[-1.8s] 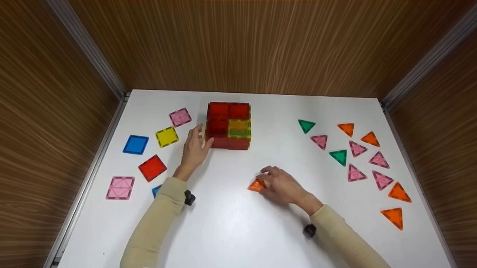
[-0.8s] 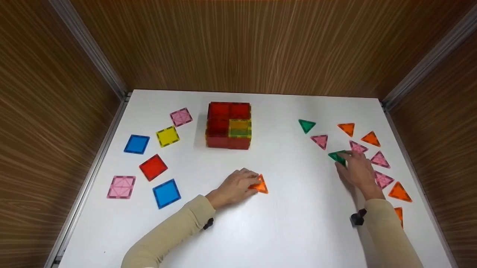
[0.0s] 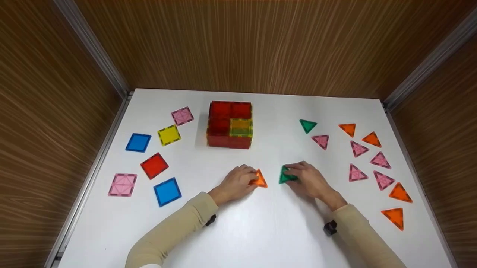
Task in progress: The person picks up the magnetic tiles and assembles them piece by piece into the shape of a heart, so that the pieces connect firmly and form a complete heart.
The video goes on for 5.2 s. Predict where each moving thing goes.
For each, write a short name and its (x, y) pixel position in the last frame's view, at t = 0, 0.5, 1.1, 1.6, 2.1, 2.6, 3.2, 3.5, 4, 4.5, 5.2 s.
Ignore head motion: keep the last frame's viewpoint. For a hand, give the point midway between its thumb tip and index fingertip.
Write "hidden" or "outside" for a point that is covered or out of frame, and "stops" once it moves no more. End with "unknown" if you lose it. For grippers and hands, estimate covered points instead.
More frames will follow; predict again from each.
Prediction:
orange triangle tile: (259, 179) (260, 179) (260, 179) (261, 179) (261, 179) (259, 176) (261, 174) (261, 175) (262, 172) (268, 158) (274, 147)
green triangle tile: (286, 175) (271, 175) (271, 176) (271, 176) (271, 176) (269, 172) (270, 170) (271, 170) (271, 168) (277, 156) (282, 144)
pink triangle tile: (322, 141) (322, 141) (322, 141) (321, 141) (316, 146) (300, 167) (280, 176) (280, 176) (281, 173) (287, 160) (293, 148)
left hand: (261, 181) (263, 180) (263, 180) (263, 181) (263, 180) (262, 178) (263, 176) (266, 172) (270, 168) (272, 154) (279, 143)
right hand: (289, 176) (272, 179) (301, 153) (324, 141) (323, 149) (306, 169) (287, 178) (283, 173) (283, 169) (289, 158) (295, 146)

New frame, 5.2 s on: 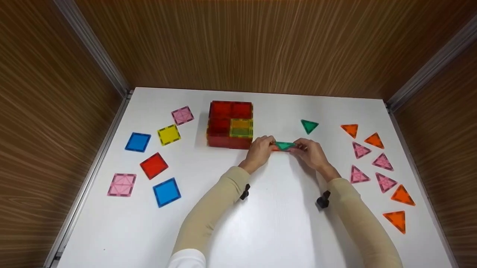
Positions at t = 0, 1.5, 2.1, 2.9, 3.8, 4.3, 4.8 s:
pink triangle tile: (359, 176) (356, 176) (323, 179) (289, 184) (274, 187) (259, 185) (258, 183)
pink triangle tile: (361, 150) (361, 150) (361, 150) (361, 150) (357, 151) (333, 167) (286, 174)
left hand: (280, 144) (255, 171) (260, 177) (292, 181) (276, 184) (262, 182) (262, 180)
right hand: (296, 147) (348, 170) (325, 179) (309, 177) (356, 151) (334, 168) (288, 178)

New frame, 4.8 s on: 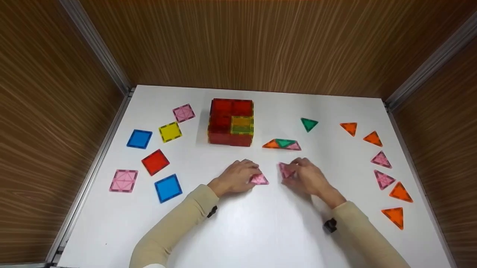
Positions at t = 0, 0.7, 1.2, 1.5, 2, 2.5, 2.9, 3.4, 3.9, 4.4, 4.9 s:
pink triangle tile: (259, 179) (261, 179) (261, 179) (260, 179) (261, 179) (261, 179) (261, 179) (262, 179) (265, 179) (273, 168) (276, 159)
pink triangle tile: (286, 170) (271, 174) (271, 174) (271, 174) (271, 174) (271, 174) (271, 174) (272, 174) (275, 173) (282, 166) (285, 158)
green triangle tile: (309, 124) (309, 124) (309, 124) (309, 124) (311, 128) (317, 155) (301, 177) (282, 180) (284, 179) (292, 169) (294, 161)
left hand: (262, 177) (264, 176) (264, 176) (264, 176) (264, 176) (264, 177) (264, 177) (266, 178) (273, 174) (276, 164) (280, 156)
right hand: (288, 175) (283, 172) (316, 138) (314, 128) (313, 129) (319, 156) (303, 177) (284, 178) (286, 176) (295, 168) (298, 159)

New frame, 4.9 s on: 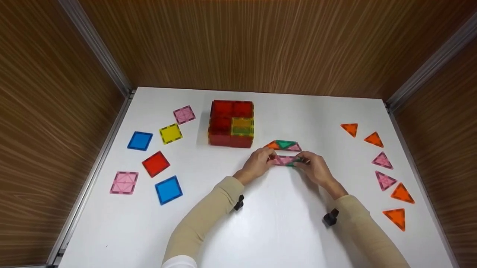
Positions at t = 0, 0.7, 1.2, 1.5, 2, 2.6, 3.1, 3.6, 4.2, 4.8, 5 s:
orange triangle tile: (397, 217) (397, 217) (396, 216) (395, 216) (394, 217) (328, 199) (282, 196) (268, 195) stops
left hand: (281, 158) (279, 159) (276, 160) (276, 160) (275, 160) (274, 160) (271, 160) (264, 161) (266, 186) (274, 195) (274, 194)
right hand: (298, 161) (314, 168) (381, 199) (391, 209) (393, 212) (327, 196) (281, 194) (270, 194) (337, 182) (385, 183) (386, 182)

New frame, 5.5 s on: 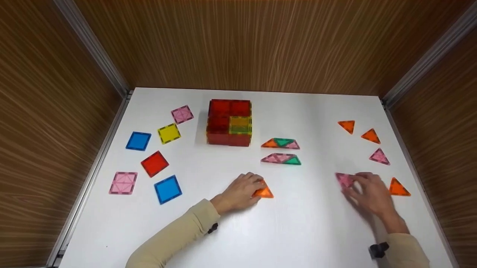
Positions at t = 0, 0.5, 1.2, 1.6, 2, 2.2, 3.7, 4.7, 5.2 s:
pink triangle tile: (345, 180) (296, 188) (275, 186) stops
orange triangle tile: (399, 188) (399, 188) (399, 188) (399, 188) (397, 188) (397, 188) (338, 181) (287, 192) (288, 193)
right hand: (351, 183) (300, 188) (284, 187) (333, 179) (378, 180) (388, 181) (335, 178) (289, 188) (290, 189)

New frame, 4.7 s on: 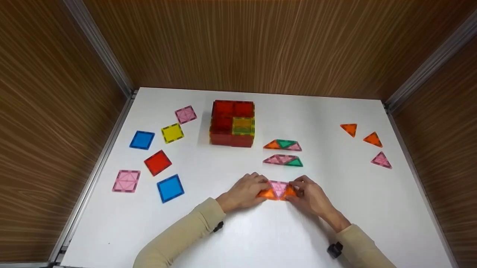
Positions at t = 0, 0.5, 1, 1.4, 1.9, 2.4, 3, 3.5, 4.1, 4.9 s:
orange triangle tile: (268, 194) (269, 193) (272, 191) (277, 181) (278, 177) stops
pink triangle tile: (279, 188) (280, 188) (283, 186) (286, 180) stops
orange triangle tile: (289, 193) (290, 194) (292, 192) (298, 183) (299, 179) stops
pink triangle tile: (381, 160) (381, 160) (381, 160) (381, 160) (381, 160) (381, 160) (378, 159) (372, 165) (331, 189) (273, 206)
left hand: (273, 191) (275, 190) (282, 185) (282, 176) (281, 175) (276, 176) stops
right hand: (291, 189) (292, 190) (295, 188) (300, 181) (300, 177) (346, 161) (374, 155) (368, 160) (325, 187) (271, 208)

